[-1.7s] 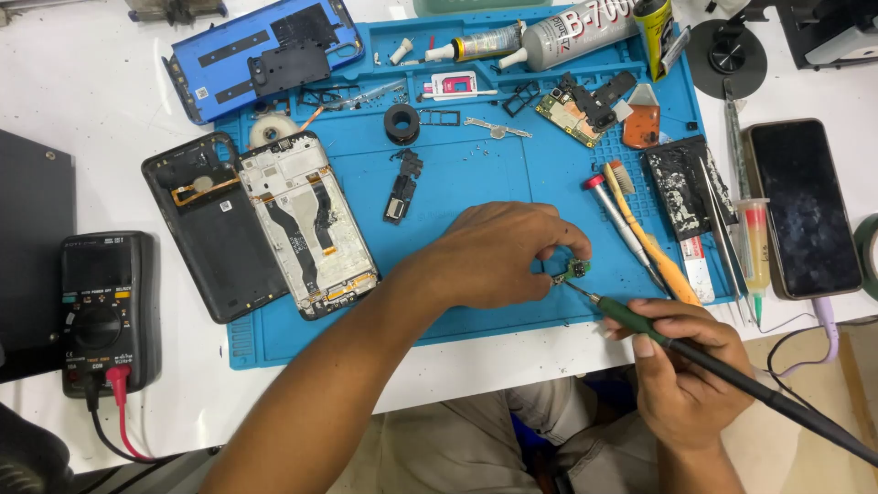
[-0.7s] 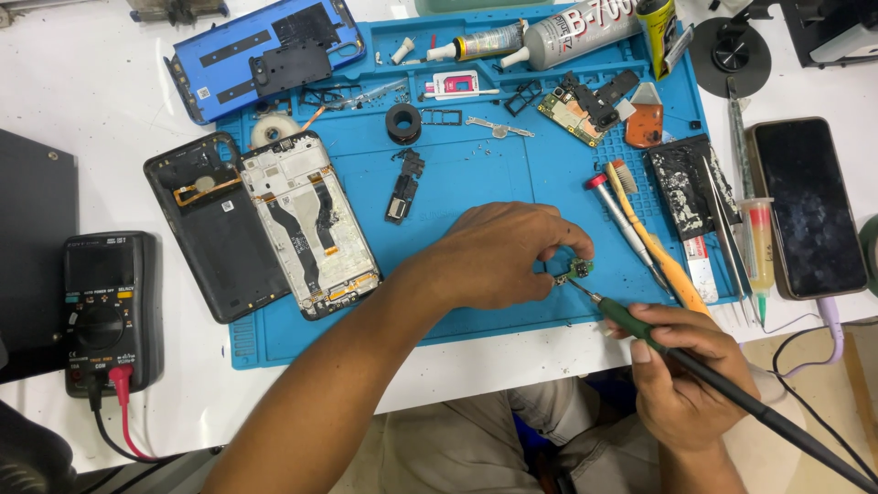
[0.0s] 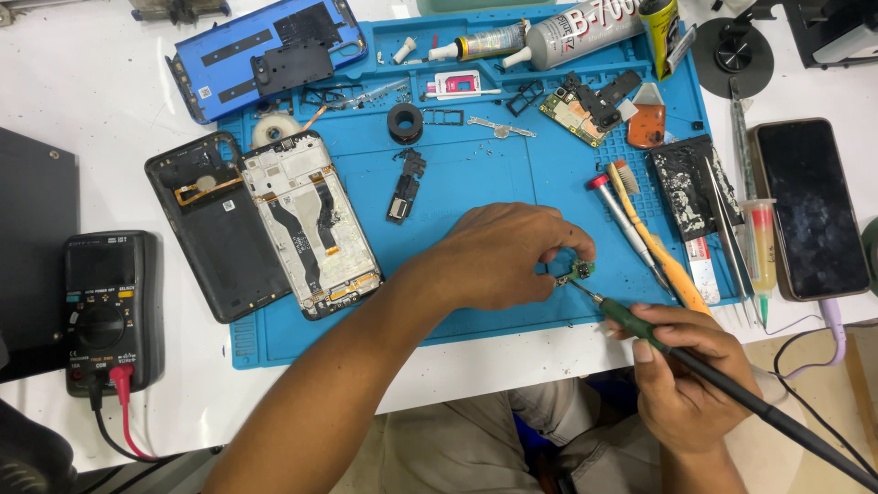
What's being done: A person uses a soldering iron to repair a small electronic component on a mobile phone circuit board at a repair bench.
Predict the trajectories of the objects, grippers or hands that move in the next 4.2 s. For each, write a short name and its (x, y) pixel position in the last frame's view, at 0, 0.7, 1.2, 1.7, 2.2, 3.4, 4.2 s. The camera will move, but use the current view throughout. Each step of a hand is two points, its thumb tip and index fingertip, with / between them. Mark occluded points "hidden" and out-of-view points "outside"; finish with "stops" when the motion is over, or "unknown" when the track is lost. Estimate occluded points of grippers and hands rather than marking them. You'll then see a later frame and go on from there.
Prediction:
soldering iron with green and black handle: (708, 375) (707, 373) (707, 372) (703, 377) (702, 377) (699, 384) (681, 397)
right hand: (644, 340)/(663, 334) (642, 339)/(660, 333) (644, 339)/(660, 333) (636, 340)/(654, 337) (636, 340)/(655, 336) (634, 345)/(653, 344) (623, 356)/(646, 358)

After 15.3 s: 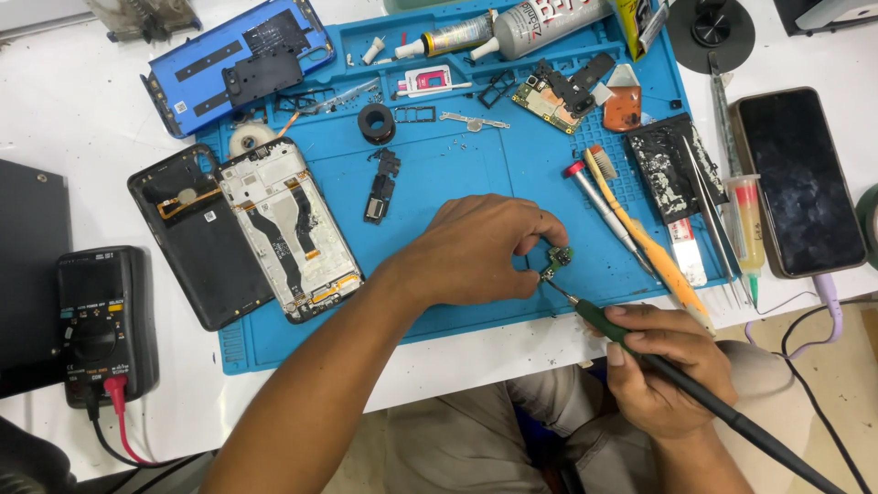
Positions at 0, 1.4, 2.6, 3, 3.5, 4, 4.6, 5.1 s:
soldering iron with green and black handle: (679, 377) (677, 376) (682, 378) (680, 377) (678, 379) (679, 379) (697, 368) (688, 367)
right hand: (613, 343)/(635, 339) (612, 340)/(634, 339) (619, 347)/(639, 340) (617, 346)/(639, 341) (615, 346)/(638, 342) (615, 349)/(639, 344) (640, 333)/(659, 334) (630, 333)/(648, 335)

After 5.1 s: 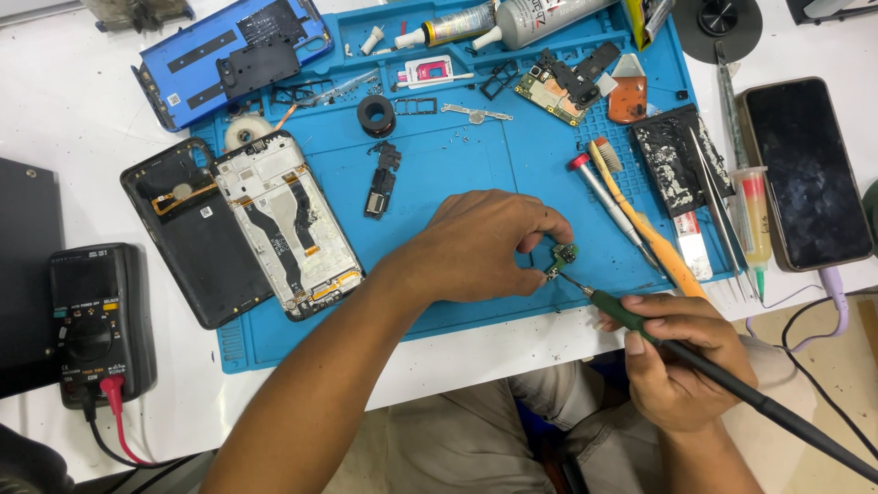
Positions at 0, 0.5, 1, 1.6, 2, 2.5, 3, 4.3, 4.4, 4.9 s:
soldering iron with green and black handle: (694, 361) (694, 369) (693, 373) (686, 372) (686, 372) (686, 373) (726, 380) (714, 365) (705, 361) (696, 358)
left hand: (537, 278)/(566, 246) (539, 273)/(571, 251) (537, 274)/(570, 252) (536, 276)/(570, 252) (537, 277)/(568, 253) (535, 275)/(568, 251) (534, 258)/(563, 250) (556, 284)/(534, 259) (554, 284)/(540, 255) (555, 275)/(541, 261)
right hand: (635, 328)/(653, 329) (627, 337)/(649, 335) (628, 338)/(649, 338) (622, 339)/(646, 339) (620, 336)/(643, 336) (622, 337)/(645, 337) (680, 346)/(703, 351) (648, 321)/(685, 325) (644, 314)/(670, 311) (629, 314)/(652, 312)

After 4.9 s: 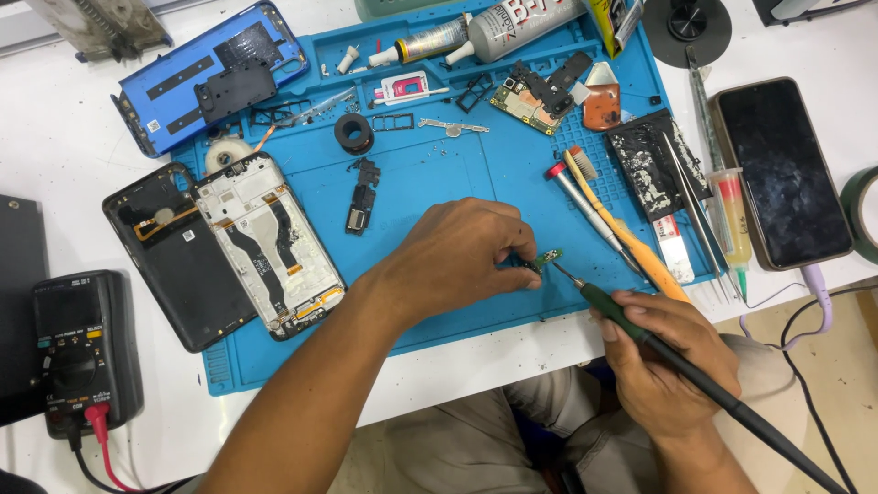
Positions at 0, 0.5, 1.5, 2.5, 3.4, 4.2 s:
soldering iron with green and black handle: (678, 362) (678, 362) (681, 360) (682, 354) (685, 351) (693, 350)

